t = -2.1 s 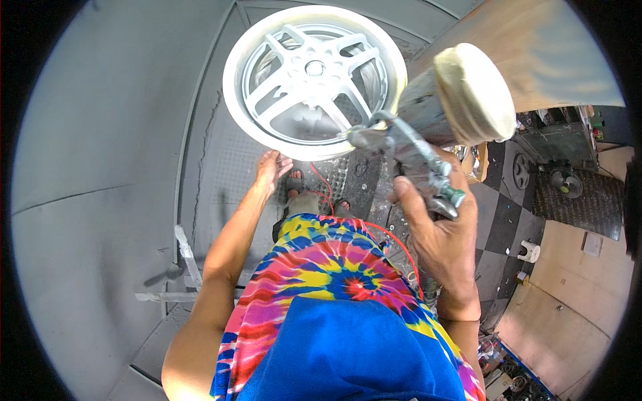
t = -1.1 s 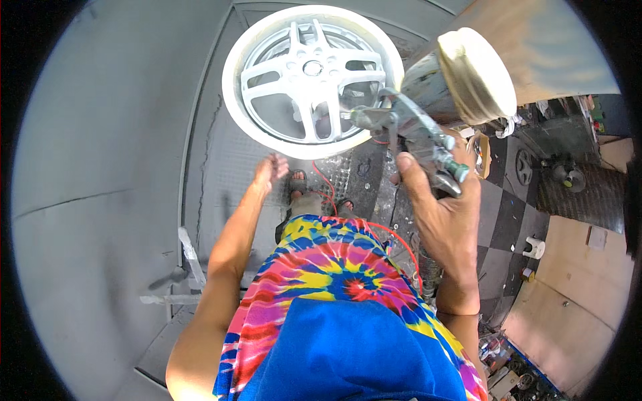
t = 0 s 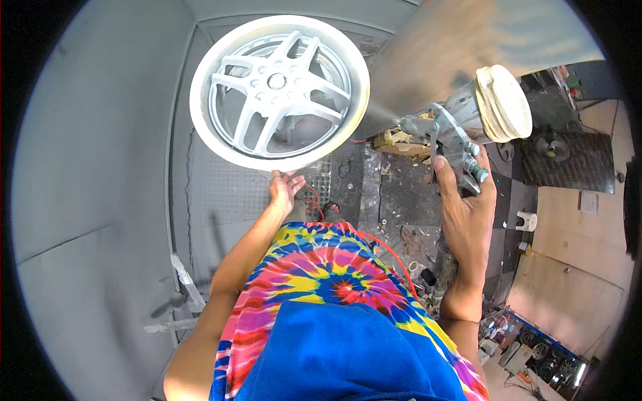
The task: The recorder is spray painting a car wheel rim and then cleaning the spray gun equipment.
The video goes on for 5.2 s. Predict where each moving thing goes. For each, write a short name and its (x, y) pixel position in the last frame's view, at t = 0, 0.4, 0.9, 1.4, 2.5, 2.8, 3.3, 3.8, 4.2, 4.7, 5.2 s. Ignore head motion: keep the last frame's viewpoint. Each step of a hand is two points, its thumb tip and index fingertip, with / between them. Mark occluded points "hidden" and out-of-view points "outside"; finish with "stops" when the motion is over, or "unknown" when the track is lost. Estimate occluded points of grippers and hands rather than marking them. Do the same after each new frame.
silver car wheel rim: (279, 90) (281, 92) (287, 99) (295, 101) (298, 105) (303, 107) (299, 105) (298, 104) (295, 109) (295, 109) (311, 119)
metal spray gun with paint cup: (453, 140) (448, 111) (461, 89) (459, 95) (467, 117) (465, 112) (444, 117) (464, 123) (450, 128) (475, 127) (468, 131)
red air hose: (393, 255) (398, 249) (400, 245) (402, 246) (407, 254) (405, 251) (409, 252) (403, 250) (408, 253) (404, 257) (419, 259)
cream masking tape wrap: (504, 103) (501, 69) (510, 62) (507, 64) (515, 85) (510, 85) (497, 79) (513, 99) (505, 93) (521, 93) (516, 71)
left hand: (274, 167)/(287, 169) (274, 168)/(290, 170) (267, 173)/(280, 175) (247, 166)/(257, 163) (256, 178)/(275, 183) (264, 176)/(286, 177) (239, 159)/(250, 159) (245, 169)/(258, 175) (276, 202)/(280, 211) (293, 219)/(292, 221) (263, 185)/(275, 189)
right hand: (441, 159)/(445, 148) (433, 133)/(436, 117) (451, 104)/(452, 99) (446, 111)/(448, 101) (455, 133)/(459, 123) (454, 125)/(457, 116) (435, 135)/(439, 120) (453, 138)/(458, 127) (443, 145)/(446, 133) (465, 143)/(464, 130) (459, 161)/(460, 145)

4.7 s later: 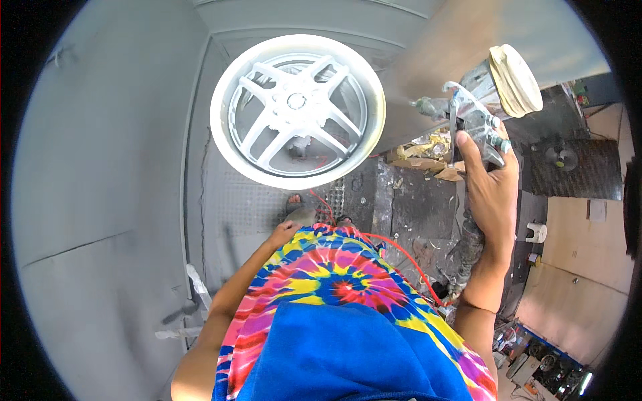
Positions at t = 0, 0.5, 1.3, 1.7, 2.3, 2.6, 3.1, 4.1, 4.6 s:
silver car wheel rim: (297, 110) (313, 114) (324, 120) (324, 121) (329, 117) (326, 117) (327, 120) (304, 112) (271, 107)
metal spray gun with paint cup: (473, 118) (465, 117) (407, 82) (416, 62) (412, 63) (397, 65) (405, 65) (420, 45) (421, 87)
red air hose: (406, 253) (420, 250) (425, 216) (417, 210) (416, 207) (412, 207) (412, 209) (413, 216) (415, 247)
cream masking tape wrap: (516, 80) (505, 54) (443, 24) (461, 15) (454, 19) (441, 18) (450, 21) (463, 15) (426, 25)
left hand: (300, 226)/(298, 228) (270, 190)/(282, 194) (267, 191)/(272, 191) (271, 192)/(276, 191) (304, 208)/(313, 209) (328, 218)/(332, 220) (272, 188)/(277, 189) (265, 177)/(270, 176) (261, 180)/(272, 178)
right hand: (464, 134)/(464, 122) (457, 146)/(458, 132) (409, 114)/(410, 88) (411, 85)/(413, 72) (408, 80)/(409, 67) (393, 84)/(398, 66) (399, 85)/(408, 68) (411, 59)/(416, 56) (418, 104)/(426, 89)

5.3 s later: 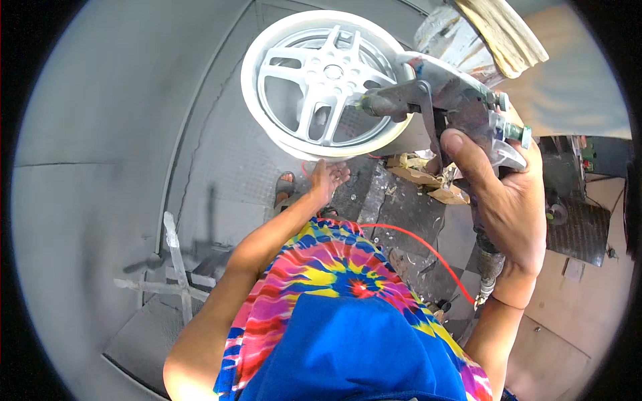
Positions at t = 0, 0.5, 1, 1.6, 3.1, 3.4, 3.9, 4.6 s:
silver car wheel rim: (328, 83) (338, 74) (338, 74) (330, 82) stops
metal spray gun with paint cup: (456, 105) (468, 130) (470, 129) (464, 142) (449, 154) (428, 147) (465, 152) (459, 154)
red air hose: (429, 247) (442, 257) (446, 258) (435, 260) (432, 257) (437, 253) (419, 252) (427, 261)
cream masking tape wrap: (504, 35) (496, 78) (499, 81) (491, 89) (477, 94) (459, 79) (511, 79) (487, 100)
left hand: (321, 159)/(337, 162) (351, 172)/(356, 181) (274, 181)/(279, 186) (250, 135)/(258, 138) (315, 197)/(318, 201) (316, 196)/(319, 201) (307, 178)/(313, 181) (348, 188)/(351, 192)
right hand: (449, 133)/(447, 112) (460, 150)/(463, 137) (465, 151)/(470, 137) (457, 164)/(460, 150) (445, 179)/(453, 159) (425, 173)/(430, 146) (459, 187)/(463, 156) (452, 175)/(455, 159)

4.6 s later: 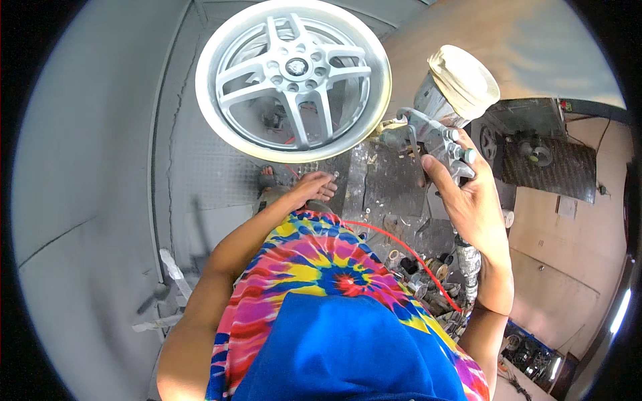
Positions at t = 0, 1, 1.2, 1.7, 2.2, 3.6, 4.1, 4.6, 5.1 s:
silver car wheel rim: (294, 79) (286, 86) (287, 83) (292, 80) (300, 82) (293, 91) (299, 92) (326, 99) (302, 90)
metal spray gun with paint cup: (436, 138) (421, 158) (441, 142) (497, 117) (497, 107) (484, 127) (467, 170) (477, 164) (466, 177)
red air hose: (411, 252) (403, 254) (406, 254) (412, 255) (425, 247) (417, 263) (429, 265) (432, 252) (434, 263)
cream masking tape wrap: (464, 80) (455, 79) (489, 60) (551, 69) (553, 62) (531, 74) (520, 115) (529, 138) (517, 138)
left hand: (327, 175)/(331, 178) (294, 169)/(298, 166) (296, 163)/(305, 163) (294, 160)/(309, 162) (208, 118)/(221, 120) (230, 145)/(242, 147) (223, 144)/(229, 146) (245, 159)/(260, 160) (210, 131)/(213, 127)
right hand: (431, 162)/(433, 144) (414, 190)/(417, 161) (435, 175)/(437, 143) (491, 155)/(492, 136) (486, 136)/(488, 120) (473, 152)/(474, 135) (461, 194)/(464, 173) (469, 182)/(469, 169) (459, 193)/(459, 177)

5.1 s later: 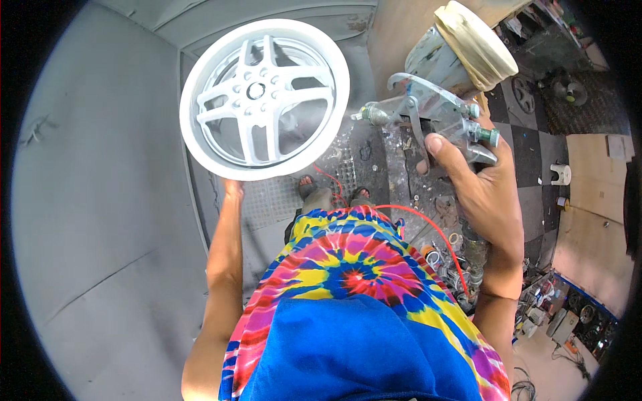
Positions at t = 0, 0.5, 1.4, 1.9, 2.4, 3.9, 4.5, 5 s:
silver car wheel rim: (263, 98) (266, 100) (280, 109) (280, 109) (280, 109) hidden hidden hidden
metal spray gun with paint cup: (439, 115) (456, 104) (490, 82) (504, 83) (480, 92) (536, 178) (542, 196) (534, 218)
red air hose: (433, 226) (434, 229) (435, 254) (453, 247) (420, 227) (477, 213) (484, 208) (462, 236)
cream masking tape wrap: (476, 45) (503, 44) (541, 1) hidden (547, 50) (562, 209) (561, 231) (549, 263)
left hand: (231, 158)/(234, 154) (247, 173)/(253, 174) (277, 193)/(282, 199) (277, 202)/(281, 208) (317, 205)/(315, 204) (530, 170)/(506, 185) (536, 185)/(509, 193) (526, 207)/(493, 209)
right hand: (433, 135)/(436, 119) (451, 130)/(455, 117) (480, 118)/(479, 87) (499, 129)/(497, 90) (464, 124)/(466, 101) (558, 234)/(556, 229) (554, 260)/(552, 255) (537, 289)/(535, 282)

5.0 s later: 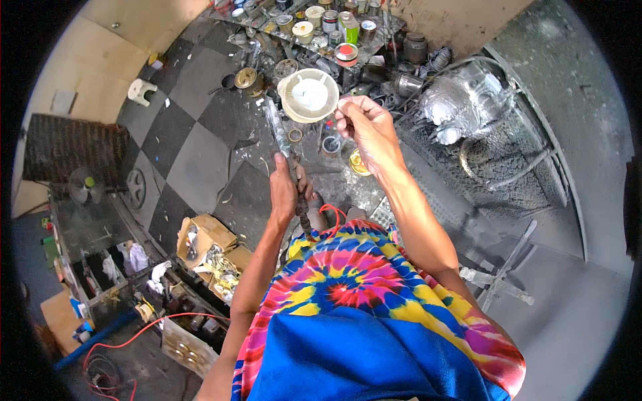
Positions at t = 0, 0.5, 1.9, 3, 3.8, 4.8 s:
metal spray gun with paint cup: (278, 128) (326, 140) (290, 99) (300, 165) (313, 156) (320, 164)
red air hose: (336, 214) (351, 217) (252, 201) (295, 227) (301, 214) (298, 215)
cream masking tape wrap: (311, 98) (374, 118) (300, 64) (333, 154) (335, 158) (342, 166)
left hand: (276, 153)/(298, 182) (313, 163)/(325, 193) (272, 113)/(272, 134) (291, 171)/(284, 188) (305, 163)/(294, 166) (310, 171)/(305, 177)
right hand: (346, 100)/(339, 104) (394, 98)/(394, 97) (320, 60)/(325, 58) (347, 154)/(350, 153) (341, 158)/(336, 151) (343, 166)/(346, 166)

